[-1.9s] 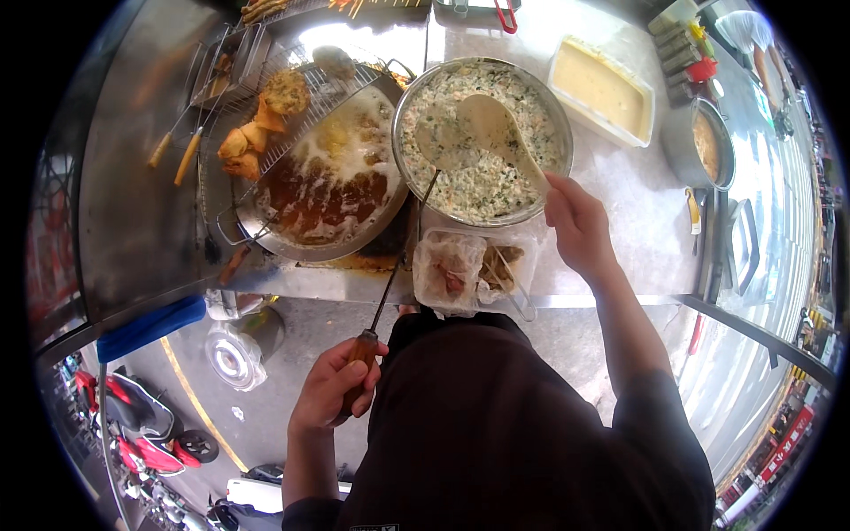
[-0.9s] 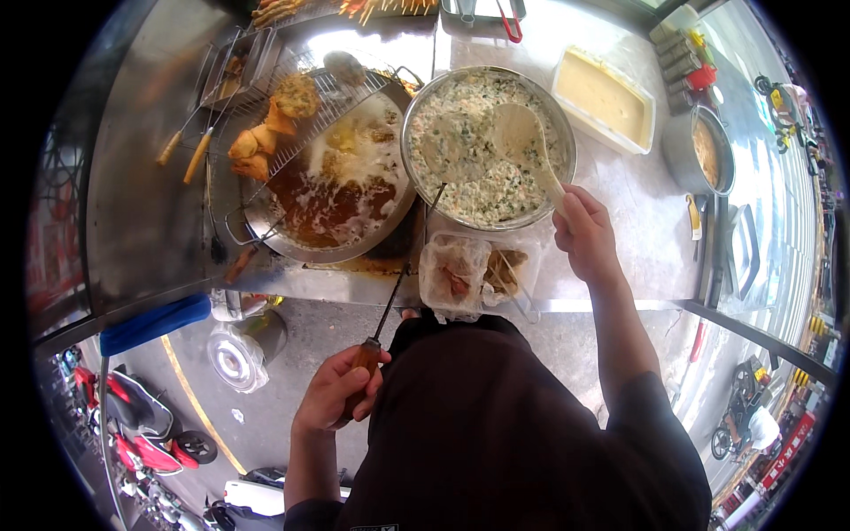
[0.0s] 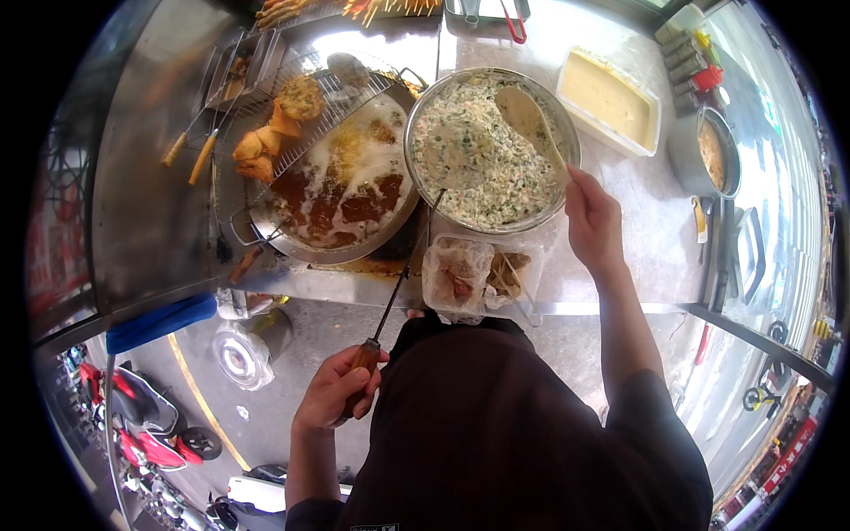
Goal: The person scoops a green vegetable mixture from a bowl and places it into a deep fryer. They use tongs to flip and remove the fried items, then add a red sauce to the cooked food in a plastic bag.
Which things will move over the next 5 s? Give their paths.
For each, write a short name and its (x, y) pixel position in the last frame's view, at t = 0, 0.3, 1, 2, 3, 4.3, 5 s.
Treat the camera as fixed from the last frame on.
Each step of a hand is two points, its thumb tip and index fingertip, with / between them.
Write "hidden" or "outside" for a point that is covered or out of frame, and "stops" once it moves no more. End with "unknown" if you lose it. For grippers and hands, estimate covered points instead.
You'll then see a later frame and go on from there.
pale rice paddle spoon: (538, 130) (513, 143) (459, 163) (512, 173) (520, 181) stops
wooden-handled fritter ladle: (414, 252) (420, 251) (432, 258) (325, 276) (233, 289) (275, 236) (280, 243)
wooden-handled fritter ladle: (268, 239) (268, 239) (268, 239) (268, 239) (333, 253) (331, 280) (291, 252)
left hand: (366, 371)/(385, 360) (365, 379)/(384, 367) (369, 374)/(385, 361) (301, 384)/(323, 376) (232, 351)/(248, 351) (286, 242)/(295, 250) (247, 323)/(250, 315)
right hand: (567, 191)/(561, 171) (544, 205)/(538, 173) (522, 169)/(493, 155) (526, 214)/(523, 192) (372, 293)/(371, 292) (358, 316)/(360, 323) (484, 309)/(490, 305)

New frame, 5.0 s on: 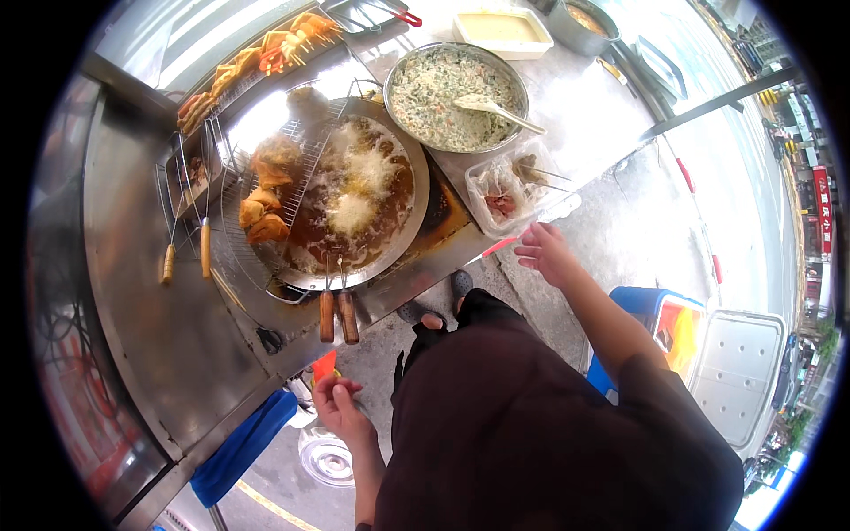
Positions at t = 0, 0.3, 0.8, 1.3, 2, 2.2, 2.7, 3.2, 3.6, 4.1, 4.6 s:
wooden-handled fritter ladle: (328, 279) (328, 279) (328, 279) (328, 279) (328, 279) (328, 279) (328, 279) (328, 279) (328, 279) (328, 279) (366, 275)
wooden-handled fritter ladle: (343, 279) (343, 279) (343, 279) (343, 279) (343, 279) (343, 279) (343, 279) (343, 279) (343, 279) (343, 279) (378, 269)
clear plastic container of fillings: (514, 187) (524, 176) (619, 89) stops
blue towel: (244, 445) (244, 445) (244, 445) (244, 444) (267, 506) (261, 516) (236, 491) (252, 445) (237, 451) stops
round mesh skimmer with wooden handle: (203, 210) (203, 210) (203, 210) (203, 210) (203, 210) (203, 210) (203, 210) (203, 210) (208, 204) (221, 142) (394, 239)
left hand: (338, 382)/(335, 374) (415, 270)/(415, 258) (312, 430)/(304, 440) (273, 436)/(274, 430) (302, 485)/(279, 459) (299, 492)/(269, 467) (292, 459)/(284, 432) (322, 421)/(320, 409) (404, 405)/(404, 396) (354, 358)/(348, 351) (401, 311)/(389, 301)
right hand: (526, 228)/(525, 229) (545, 192)/(549, 186) (589, 139)/(589, 132) (403, 335)/(384, 321) (309, 472)/(284, 455) (324, 509)/(294, 484) (306, 466)/(277, 442) (282, 370)/(274, 339) (211, 229)/(224, 221) (237, 167)/(241, 160) (479, 271)/(470, 264)

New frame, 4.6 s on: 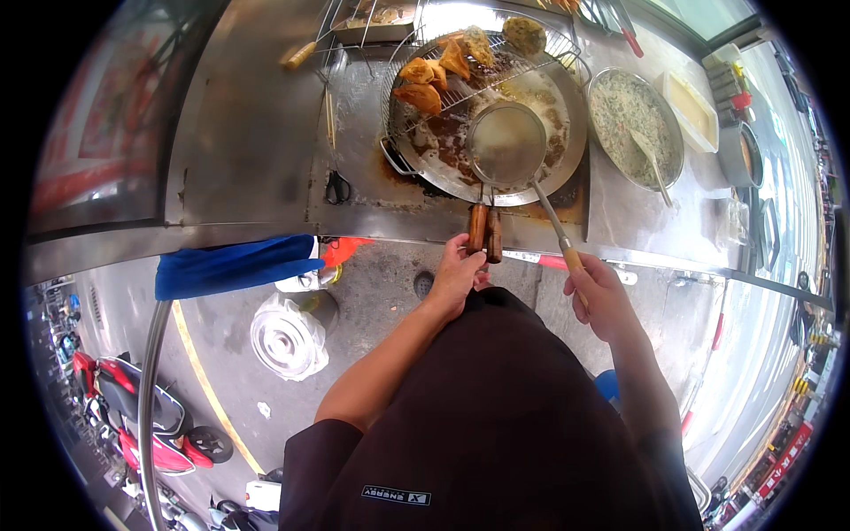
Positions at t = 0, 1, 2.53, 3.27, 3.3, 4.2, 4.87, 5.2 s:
wooden-handled fritter ladle: (479, 199) (505, 194) stops
wooden-handled fritter ladle: (493, 202) (517, 197) stops
round mesh skimmer with wooden handle: (537, 189) (498, 124) (664, 162) (573, 194) (570, 197) (479, 169) (534, 160) (543, 186)
left hand: (477, 251)/(467, 237) (398, 371)/(394, 367) (383, 290)/(381, 284) (478, 249)/(483, 245) (487, 245)/(492, 242) (418, 278)/(423, 275) (389, 276)/(391, 273) (394, 266)/(395, 263)
right hand: (576, 265)/(566, 256) (517, 164)/(511, 171) (637, 242)/(643, 226) (583, 273)/(581, 262) (581, 274)/(578, 264) (501, 227)/(494, 228) (550, 229)/(541, 232) (559, 262)/(546, 262)

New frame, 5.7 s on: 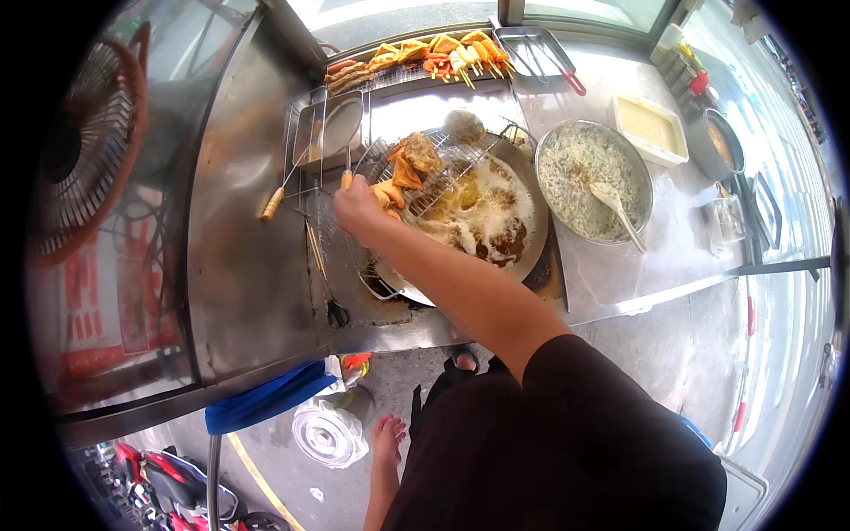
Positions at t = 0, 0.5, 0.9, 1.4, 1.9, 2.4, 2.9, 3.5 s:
round mesh skimmer with wooden handle: (347, 157) (321, 173) stops
red-handled metal tongs: (562, 68) (542, 63) (580, 64) (541, 158) (518, 153) (481, 269) (451, 234) (449, 216)
round vegetable fritter: (464, 127) (464, 127) (464, 127) (464, 127) (449, 138) (426, 257) hidden hidden
left hand: (392, 422)/(391, 418) (452, 481)/(450, 477) (453, 454)/(451, 454) (437, 418)/(436, 416) (432, 442)/(433, 439) (420, 416)/(422, 412) (405, 424)/(407, 422) (400, 437)/(402, 435)
right hand: (331, 198)/(341, 199) (552, 80)/(562, 75) (591, 104)/(593, 108) (583, 190)/(595, 187) (564, 177)/(575, 176) (528, 287)/(543, 289) (495, 254)/(492, 274) (479, 239)/(472, 255)

